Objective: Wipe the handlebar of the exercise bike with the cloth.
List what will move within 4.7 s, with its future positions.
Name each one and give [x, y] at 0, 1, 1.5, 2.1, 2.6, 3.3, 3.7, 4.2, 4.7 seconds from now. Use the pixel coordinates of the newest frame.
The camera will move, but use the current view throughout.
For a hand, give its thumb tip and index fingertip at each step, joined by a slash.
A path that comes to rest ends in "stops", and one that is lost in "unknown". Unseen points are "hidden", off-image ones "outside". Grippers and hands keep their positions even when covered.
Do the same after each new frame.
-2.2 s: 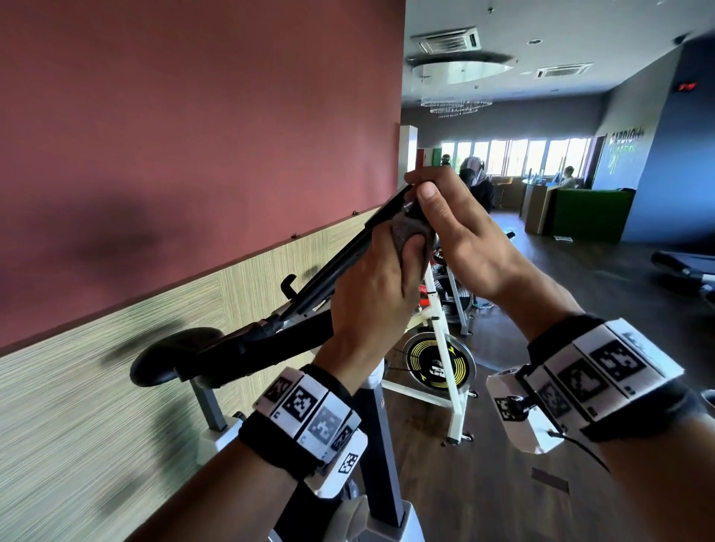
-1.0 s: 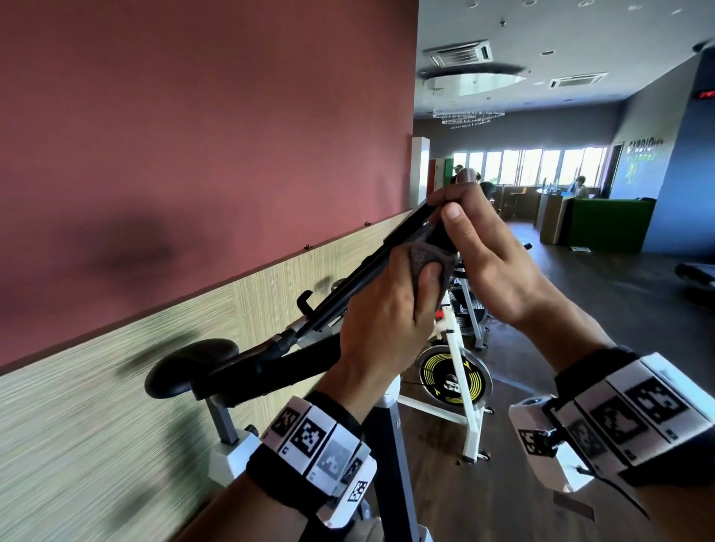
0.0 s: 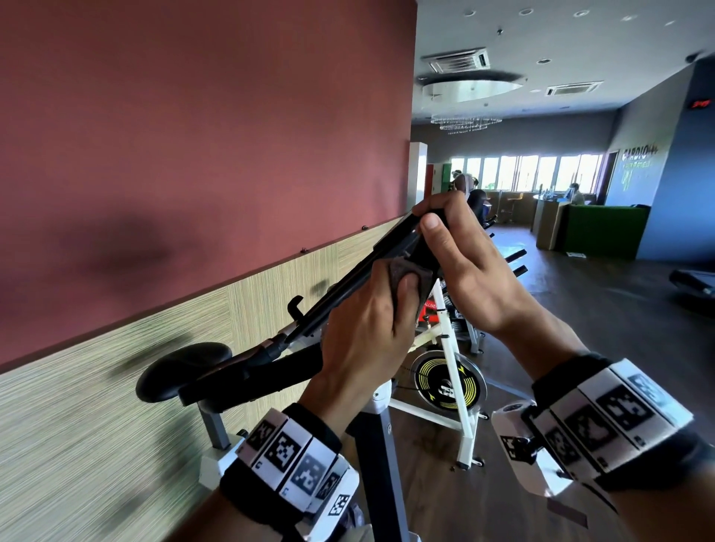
gray cleaning cloth: [407, 273] [404, 273] [411, 268] [426, 238] [406, 287] [431, 267] [426, 271] [431, 252] [441, 257]
left hand: [408, 275]/[403, 281] [410, 273]/[406, 280] [419, 268]/[418, 270] [445, 246]/[432, 225] [428, 287]/[412, 244] [451, 257]/[398, 215] [436, 261]/[405, 223] [434, 250]/[410, 200] [443, 257]/[432, 201]
right hand: [428, 217]/[417, 225] [436, 208]/[416, 229] [435, 212]/[417, 228] [441, 208]/[415, 223] [479, 183]/[414, 207] [424, 199]/[408, 216] [428, 201]/[405, 210] [431, 203]/[411, 214] [431, 205]/[412, 216]

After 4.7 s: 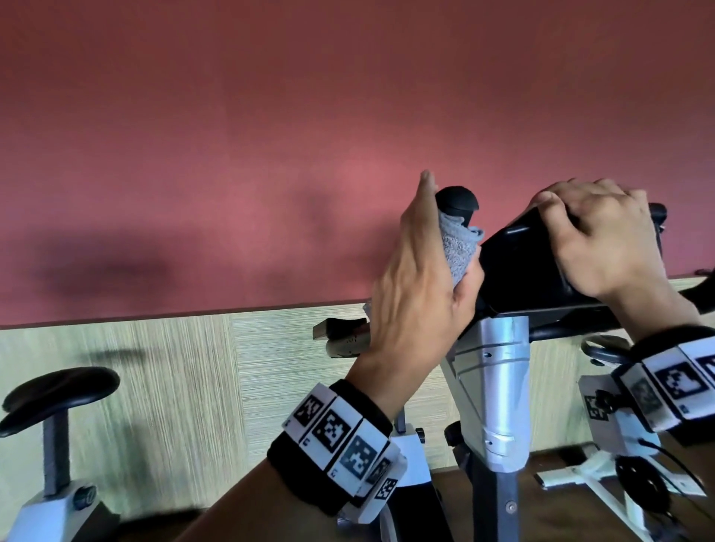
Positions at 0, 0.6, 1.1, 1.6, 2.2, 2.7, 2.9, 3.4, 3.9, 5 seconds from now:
gray cleaning cloth: [456, 247] [458, 248] [451, 260] [463, 239] [464, 235] [440, 283] [459, 230] [443, 249] [431, 301] [397, 334]
left hand: [473, 252]/[428, 177] [472, 253]/[438, 171] [467, 261]/[417, 189] [472, 251]/[432, 168] [470, 254]/[419, 184] [458, 278]/[403, 217] [477, 235]/[423, 175] [452, 264]/[416, 217] [451, 306]/[413, 279] [412, 326]/[377, 323]
right hand: [547, 197]/[538, 215] [548, 197]/[535, 213] [546, 199]/[534, 220] [551, 195]/[531, 217] [552, 198]/[537, 223] [548, 199]/[536, 224] [552, 199]/[539, 226] [534, 284]/[536, 237] [470, 410]/[465, 371] [479, 431]/[460, 391]

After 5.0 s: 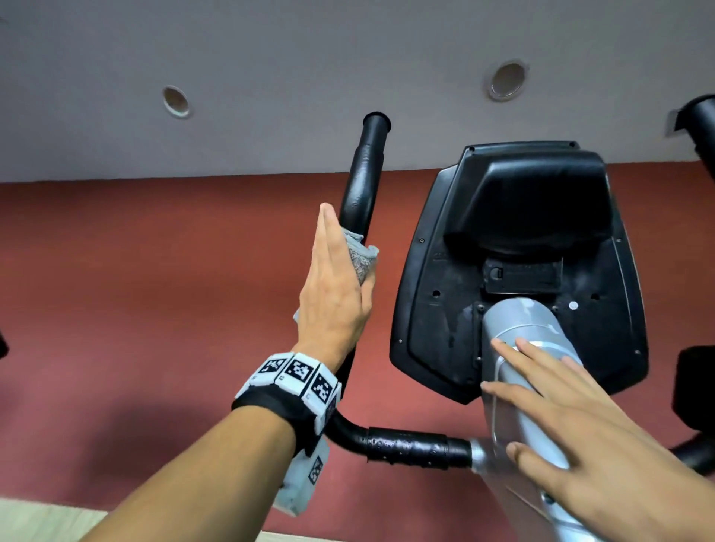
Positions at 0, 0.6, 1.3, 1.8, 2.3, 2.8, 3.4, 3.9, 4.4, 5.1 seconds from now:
gray cleaning cloth: [359, 259] [357, 264] [343, 343] [338, 358] [334, 438] [404, 443] [400, 479] [445, 482] [460, 481] [458, 475]
left hand: [374, 254]/[326, 205] [365, 275]/[320, 224] [356, 338]/[310, 309] [349, 355]/[300, 329] [347, 437]/[301, 407] [405, 454]/[390, 411] [416, 442]/[399, 402] [453, 458]/[436, 410] [471, 454]/[453, 415] [464, 464]/[455, 424]
right hand: [516, 459]/[468, 390] [513, 461]/[472, 407] [514, 457]/[474, 402] [514, 458]/[474, 409] [511, 462]/[476, 413] [513, 468]/[475, 416] [510, 465]/[477, 419] [520, 470]/[485, 428] stops

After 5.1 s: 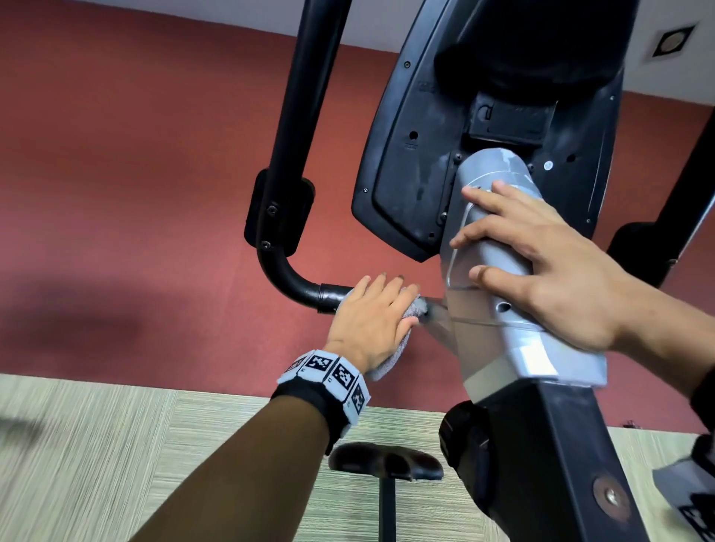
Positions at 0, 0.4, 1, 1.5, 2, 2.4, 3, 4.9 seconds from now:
gray cleaning cloth: [402, 326] [372, 319] [372, 325] [347, 319] [379, 321] [361, 304] [400, 306] hidden
left hand: [410, 316]/[406, 286] [364, 288]/[345, 272] [371, 288]/[358, 266] [344, 284]/[335, 257] [398, 319]/[391, 273] [361, 318]/[371, 274] [367, 323]/[401, 279] unknown

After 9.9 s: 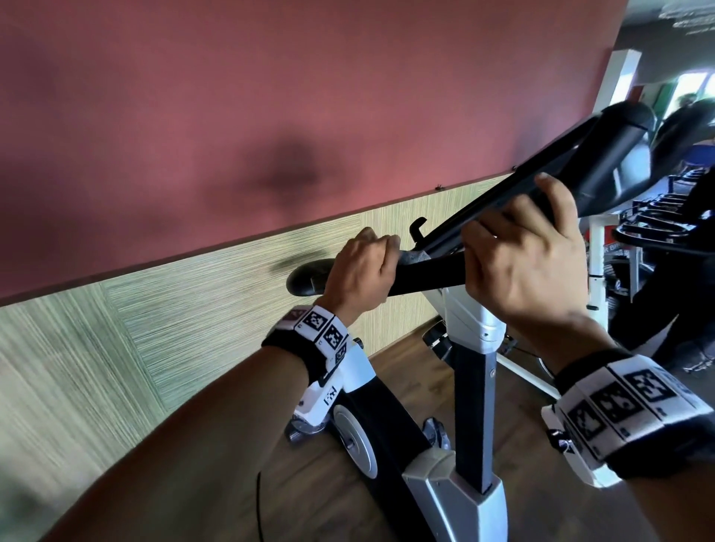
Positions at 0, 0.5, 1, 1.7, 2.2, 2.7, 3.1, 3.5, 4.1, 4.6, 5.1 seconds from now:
gray cleaning cloth: hidden [364, 301] hidden hidden hidden hidden hidden hidden hidden [331, 262] [338, 259]
left hand: [394, 237]/[387, 265] [341, 255]/[342, 288] unknown

